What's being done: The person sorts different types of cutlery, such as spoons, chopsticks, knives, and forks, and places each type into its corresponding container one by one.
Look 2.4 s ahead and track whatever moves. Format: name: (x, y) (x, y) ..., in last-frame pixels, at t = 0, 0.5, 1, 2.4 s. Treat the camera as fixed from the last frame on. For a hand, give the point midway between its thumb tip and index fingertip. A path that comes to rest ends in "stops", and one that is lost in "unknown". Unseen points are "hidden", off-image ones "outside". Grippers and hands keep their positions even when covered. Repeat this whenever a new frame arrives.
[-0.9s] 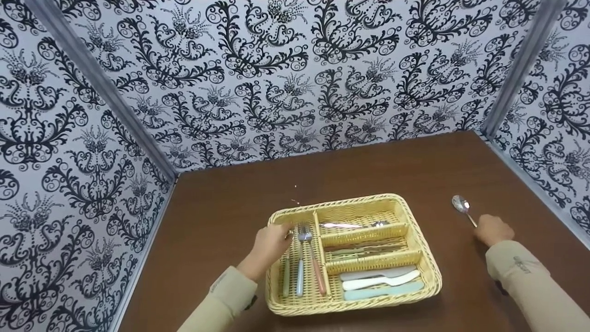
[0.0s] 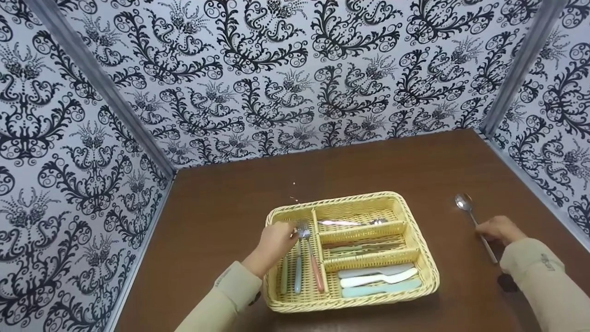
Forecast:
large metal spoon: (448, 202) (434, 191) (382, 204) (360, 205)
left hand: (297, 236) (320, 228) (364, 224) (349, 213)

